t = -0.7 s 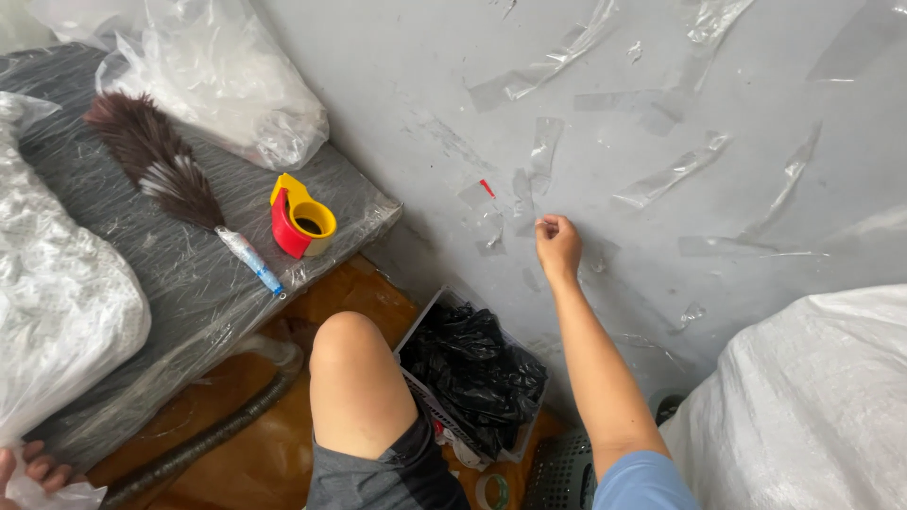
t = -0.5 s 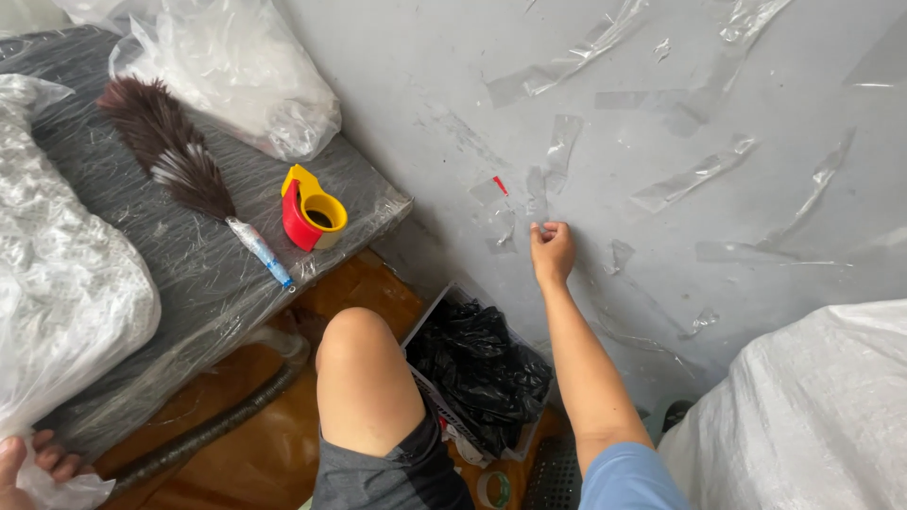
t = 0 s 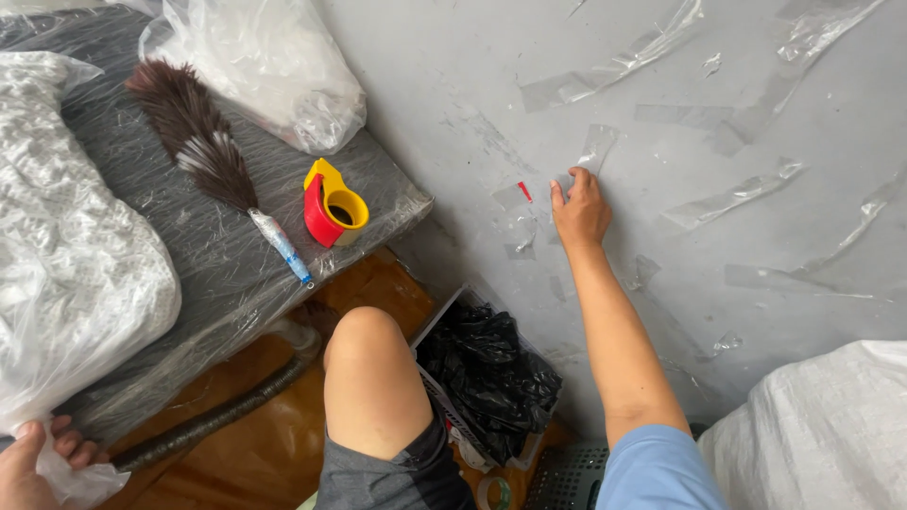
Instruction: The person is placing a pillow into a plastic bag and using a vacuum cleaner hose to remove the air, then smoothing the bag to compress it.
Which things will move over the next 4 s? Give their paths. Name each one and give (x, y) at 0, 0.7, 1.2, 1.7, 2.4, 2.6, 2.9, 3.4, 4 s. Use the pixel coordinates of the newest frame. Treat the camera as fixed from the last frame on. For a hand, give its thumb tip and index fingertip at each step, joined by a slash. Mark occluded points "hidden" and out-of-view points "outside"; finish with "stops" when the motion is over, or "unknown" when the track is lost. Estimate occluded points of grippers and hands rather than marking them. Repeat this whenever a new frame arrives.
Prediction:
strip of clear tape: (561, 190) (552, 210) (316, 319) (145, 436) (168, 423) (175, 418) (163, 433) (181, 420) (189, 413)
white pillow in plastic bag: (59, 241) (36, 248) outside outside outside outside outside outside outside
left hand: (34, 421)/(58, 424) (44, 425)/(69, 430) (99, 451)/(136, 444) (47, 489)/(128, 449) outside/(114, 465) outside/(119, 458) (52, 481)/(126, 457) (84, 465)/(130, 454) (96, 464)/(122, 460)
right hand: (556, 184)/(572, 174) (589, 188)/(594, 192) (365, 267)/(371, 264) (200, 372)/(201, 373) (219, 384)/(224, 382) (228, 382)/(235, 379) (232, 386)/(240, 384) (247, 378)/(242, 362) (256, 371)/(242, 363)

